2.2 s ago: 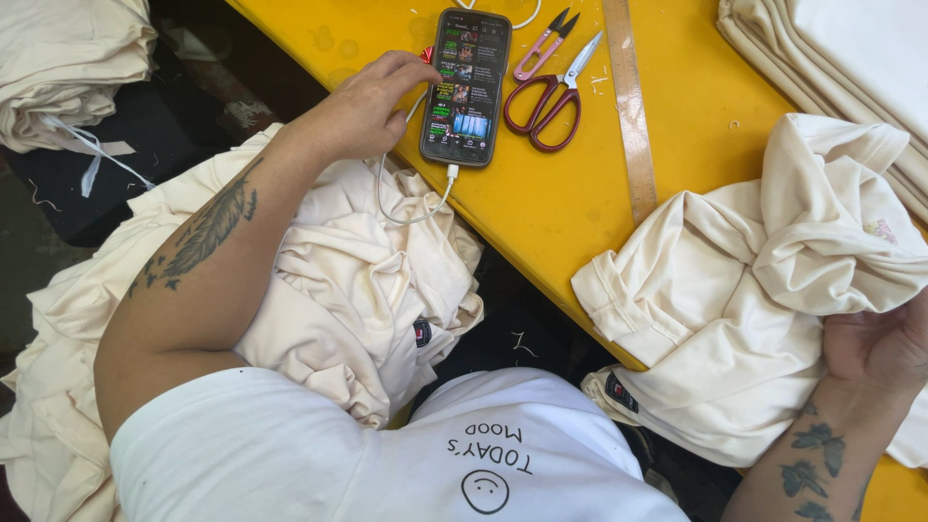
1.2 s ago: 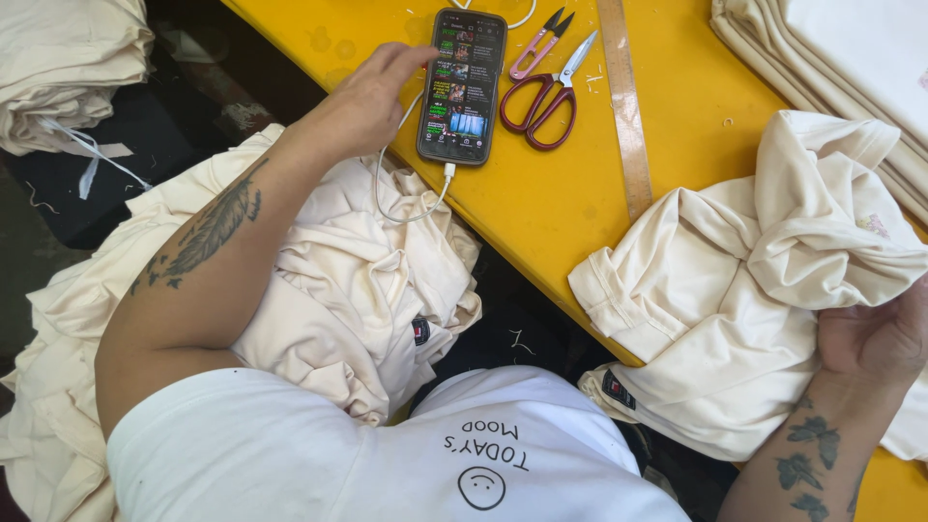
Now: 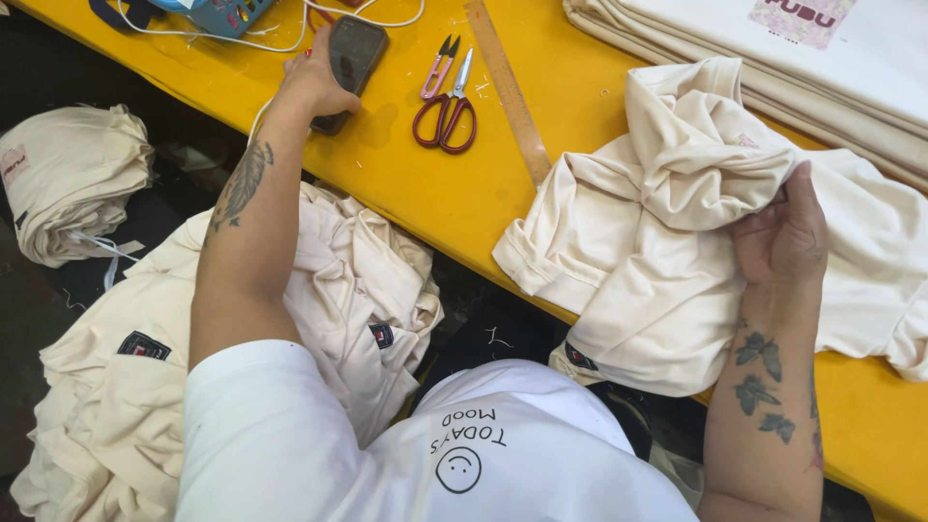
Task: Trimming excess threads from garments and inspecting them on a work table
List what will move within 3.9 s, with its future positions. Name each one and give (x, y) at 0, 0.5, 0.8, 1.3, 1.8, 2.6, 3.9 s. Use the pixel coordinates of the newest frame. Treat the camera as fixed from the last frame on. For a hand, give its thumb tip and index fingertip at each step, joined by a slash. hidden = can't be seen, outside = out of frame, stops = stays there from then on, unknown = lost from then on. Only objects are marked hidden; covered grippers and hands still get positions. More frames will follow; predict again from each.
black smartphone: (345, 73) (342, 65) (339, 67) (287, 146) (395, 44) (442, 97) (411, 30)
left hand: (360, 108)/(327, 25) (330, 38)/outside (355, 87)/(301, 16) (303, 167)/(274, 85) (404, 70)/(365, 1) (437, 117)/(436, 33) (374, 33)/outside
right hand: (805, 162)/(771, 145) (803, 161)/(755, 135) (806, 160)/(753, 137) (800, 158)/(756, 128) (809, 156)/(755, 135) (815, 155)/(769, 134) (810, 156)/(764, 135)

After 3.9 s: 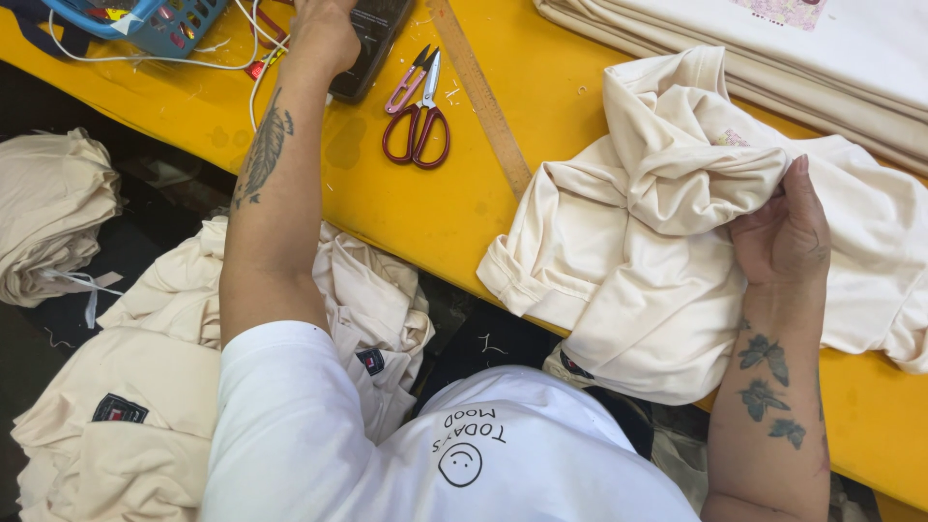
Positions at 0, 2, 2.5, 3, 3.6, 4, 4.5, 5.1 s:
red-handled scissors: (423, 110) (423, 110) (423, 110) (423, 110) (423, 110) (428, 106) (593, 163) (613, 135)
cream T-shirt with pink print: (679, 225) (664, 221) (663, 223) (676, 219) (703, 230) (683, 234) (708, 244) (703, 243)
left hand: (331, 43)/outside (317, 25)/(350, 0) unknown
right hand: (800, 157)/(750, 132) (792, 151)/(749, 129) (793, 151)/(747, 129) (780, 157)/(743, 131) (748, 175)/(719, 153) (723, 177)/(739, 137) (706, 179)/(701, 146) (725, 190)/(704, 167)

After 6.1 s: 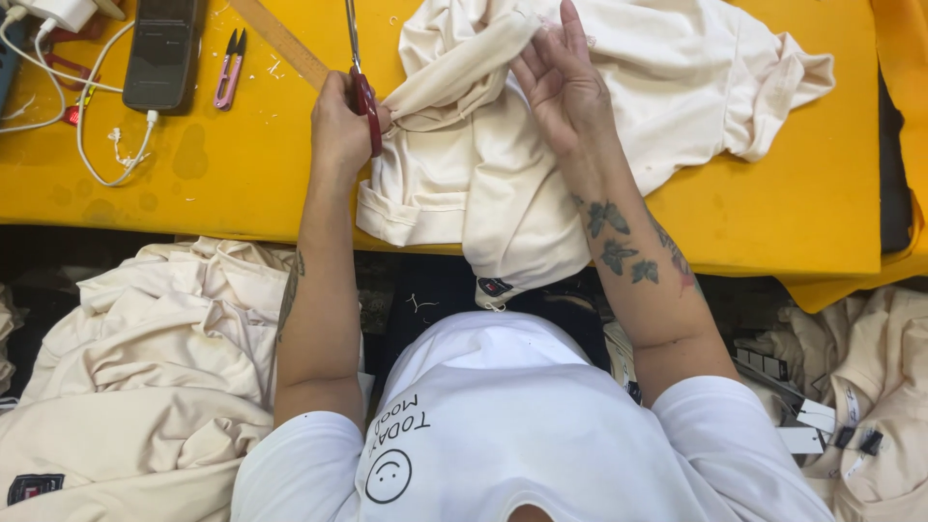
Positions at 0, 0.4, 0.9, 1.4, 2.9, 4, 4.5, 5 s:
red-handled scissors: (360, 80) (357, 79) (307, 57) (325, 95) (306, 116) stops
cream T-shirt with pink print: (515, 116) (518, 115) (533, 117) (546, 122) (499, 122) (554, 119) (561, 115) (581, 72)
left hand: (385, 112)/(368, 92) (383, 110)/(366, 92) (316, 78)/(306, 51) (321, 106)/(303, 95) (460, 116)/(451, 112) (427, 114)/(404, 51) unknown
right hand: (546, 40)/(564, 3) (556, 30)/(580, 5) (557, 57)/(567, 5) (708, 74)/(721, 90) (549, 65)/(539, 46) (847, 101)/(834, 89) (886, 72)/(861, 43) (776, 68)/(845, 11)

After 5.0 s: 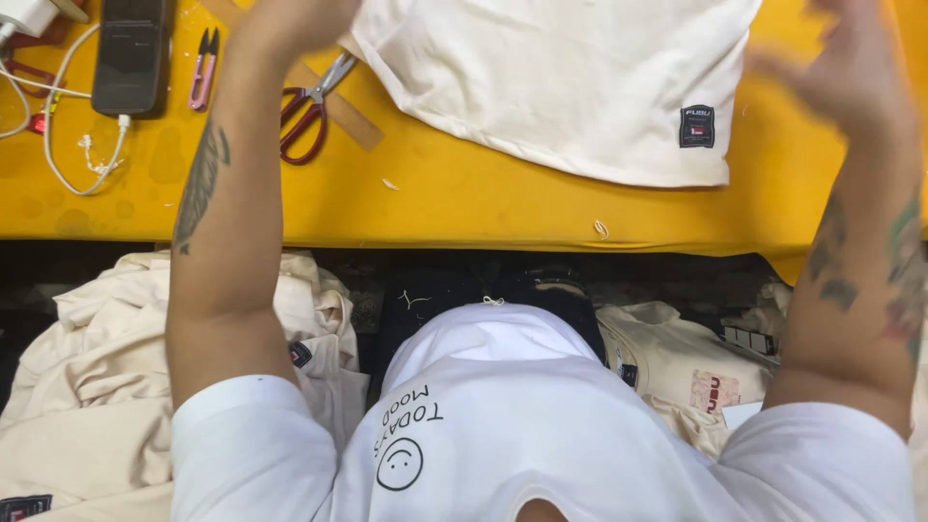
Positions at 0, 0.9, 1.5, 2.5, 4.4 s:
cream T-shirt with pink print: (558, 65) (617, 86) (579, 84) (570, 108) (554, 102)
left hand: (353, 41)/(380, 1) (319, 73)/(308, 60) (326, 108)/(351, 91) (362, 134)/(362, 128) (559, 179)/(564, 172)
right hand: (748, 55)/outside (907, 81)/(913, 70) (818, 131)/(842, 130) (781, 176)/(804, 150) (609, 81)/(616, 66)

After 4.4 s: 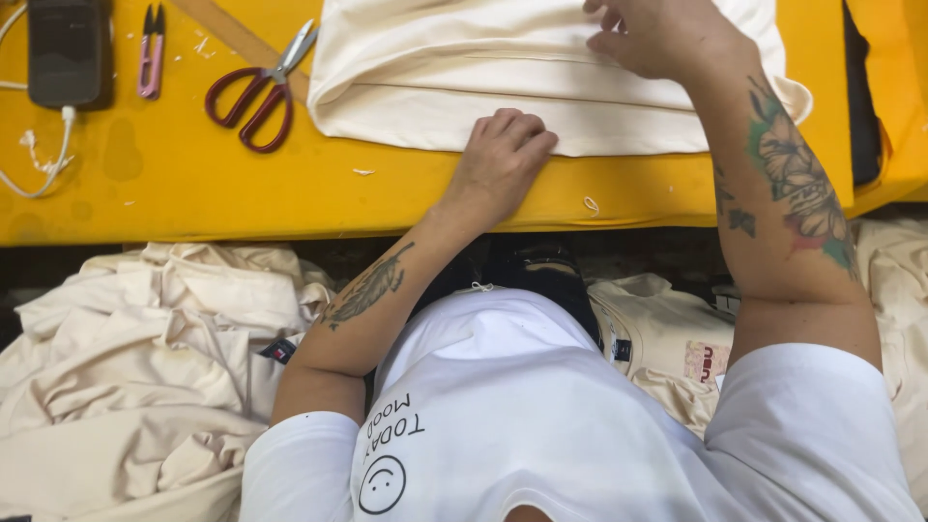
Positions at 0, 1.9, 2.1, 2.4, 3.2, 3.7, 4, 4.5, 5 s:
red-handled scissors: (273, 80) (273, 80) (273, 80) (273, 80) (264, 89) (392, 86) (357, 81) (382, 51) (462, 81)
cream T-shirt with pink print: (536, 65) hidden (523, 14) (524, 46) (518, 48) (525, 49) (503, 45) (493, 39) (480, 38)

